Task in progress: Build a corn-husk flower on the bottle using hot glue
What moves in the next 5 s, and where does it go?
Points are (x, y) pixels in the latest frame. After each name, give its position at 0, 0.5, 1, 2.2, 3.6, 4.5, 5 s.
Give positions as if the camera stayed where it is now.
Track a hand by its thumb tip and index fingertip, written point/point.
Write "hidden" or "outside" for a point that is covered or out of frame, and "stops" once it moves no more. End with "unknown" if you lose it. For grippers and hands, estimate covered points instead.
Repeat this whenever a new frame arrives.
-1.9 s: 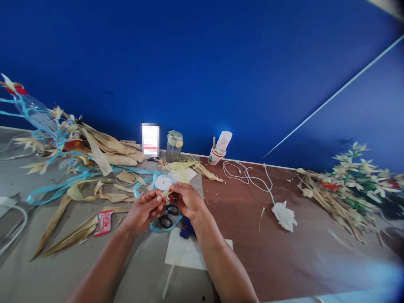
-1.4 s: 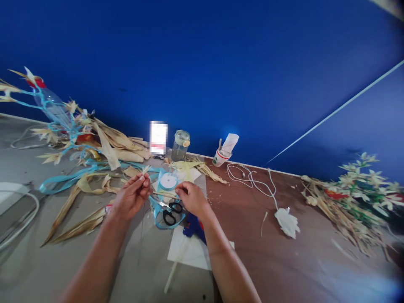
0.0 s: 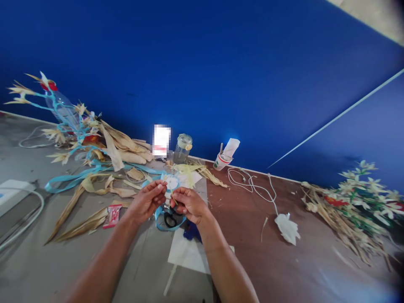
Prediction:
small corn-husk flower on wire stem: (167, 189) (167, 193) (168, 194) (171, 195) (174, 195) (159, 184) (156, 180)
left hand: (164, 186)/(165, 185) (170, 190)/(165, 193) (171, 191)/(165, 195) (171, 193)/(169, 195) (175, 193)/(170, 194) (169, 186)/(161, 189) (165, 185)/(156, 188)
right hand: (172, 194)/(175, 197) (166, 198)/(169, 199) (169, 195)/(171, 197) (173, 197)/(173, 196) (177, 193)/(180, 194) (179, 193)/(179, 191) (171, 217)/(171, 210)

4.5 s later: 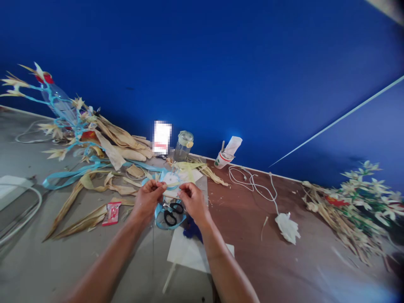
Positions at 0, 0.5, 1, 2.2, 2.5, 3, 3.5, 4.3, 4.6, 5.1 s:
black-handled scissors: (169, 210) (166, 214) (170, 210) (173, 203) stops
right hand: (179, 192)/(179, 190) (171, 216)/(171, 208) (176, 212)/(175, 206) (169, 212)/(166, 203) (165, 211)/(164, 200) (166, 209)/(166, 200) (165, 212)/(165, 202) (168, 212)/(166, 205) (169, 212)/(165, 206) (168, 213)/(167, 208)

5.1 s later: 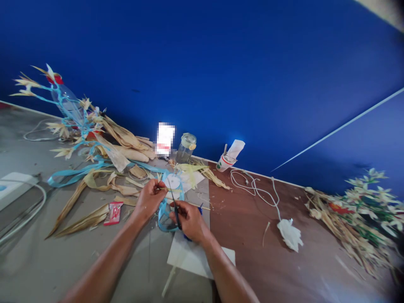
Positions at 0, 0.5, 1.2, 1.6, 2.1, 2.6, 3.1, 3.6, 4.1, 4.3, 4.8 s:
small corn-husk flower on wire stem: (160, 181) (159, 181) (162, 182) (167, 186) (172, 194) (172, 192) (168, 190) (159, 179) stops
black-handled scissors: (175, 205) (175, 206) (190, 194) (186, 191) (189, 187) (186, 188) (197, 185) (173, 198) (170, 198) stops
left hand: (170, 189)/(164, 187) (170, 188)/(163, 186) (172, 187)/(165, 185) (177, 192)/(171, 189) (181, 196)/(175, 196) (181, 196)/(174, 197) (177, 192)/(171, 193) (169, 186)/(164, 187) (168, 186)/(162, 190) stops
right hand: (169, 214)/(168, 209) (171, 215)/(169, 212) (177, 203)/(183, 191) (176, 194)/(183, 185) (181, 193)/(185, 181) (179, 194)/(183, 182) (186, 191)/(192, 180) (168, 210)/(168, 195) (166, 210)/(165, 198) (167, 209)/(164, 200) (167, 208)/(163, 204)

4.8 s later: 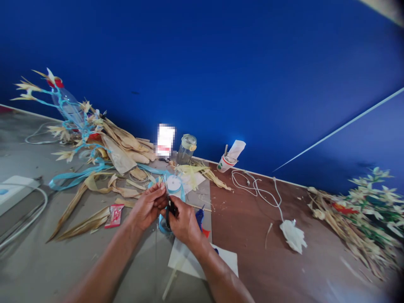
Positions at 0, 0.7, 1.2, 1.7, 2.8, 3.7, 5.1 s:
small corn-husk flower on wire stem: (160, 183) (161, 184) (161, 185) (158, 182) (161, 183) (174, 190) (176, 191)
black-handled scissors: (169, 200) (170, 200) (170, 201) (173, 202) (169, 216) (173, 214) (173, 214)
left hand: (168, 187)/(163, 192) (170, 189)/(164, 192) (170, 189)/(165, 191) (169, 187)/(163, 187) (171, 190)/(164, 190) (167, 184)/(173, 190) (181, 195)/(180, 195)
right hand: (168, 210)/(164, 206) (169, 212)/(167, 202) (170, 211)/(167, 201) (172, 210)/(175, 197) (172, 214)/(170, 216) (179, 190)/(180, 192) (179, 188)/(179, 189)

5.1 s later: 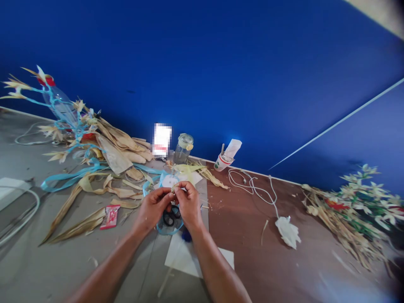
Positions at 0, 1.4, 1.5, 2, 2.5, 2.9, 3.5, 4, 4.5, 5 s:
small corn-husk flower on wire stem: (173, 190) (157, 187) (158, 187) (172, 193) stops
left hand: (178, 194)/(177, 194) (160, 186)/(156, 189) (161, 188)/(156, 189) (170, 193)/(165, 195) (175, 195)/(172, 196) stops
right hand: (176, 187)/(176, 189) (155, 215)/(157, 215) (164, 206)/(165, 205) (174, 188)/(176, 190) (175, 188)/(176, 190) (176, 188)/(176, 189) (183, 184)/(182, 185) (173, 191)/(176, 191) (178, 190)/(177, 191) (178, 188)/(179, 187)

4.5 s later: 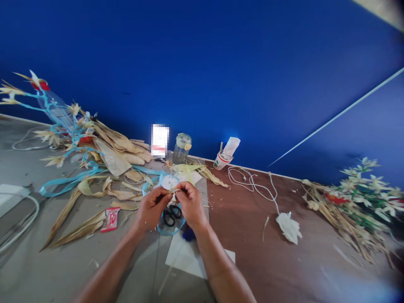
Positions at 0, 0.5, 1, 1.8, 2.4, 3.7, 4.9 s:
small corn-husk flower on wire stem: (173, 192) (173, 193) (175, 193) (171, 194) (168, 190) (168, 194) (156, 185)
left hand: (173, 195)/(173, 199) (173, 194)/(170, 198) (175, 197)/(173, 200) (175, 198)/(170, 201) (169, 192)/(164, 192) (172, 192)/(166, 196) (167, 189)/(160, 191)
right hand: (176, 190)/(176, 191) (177, 188)/(178, 187) (176, 187)/(178, 196) (174, 195)/(176, 199) (169, 195)/(169, 196) (172, 194)/(171, 200) (199, 241)/(197, 214)

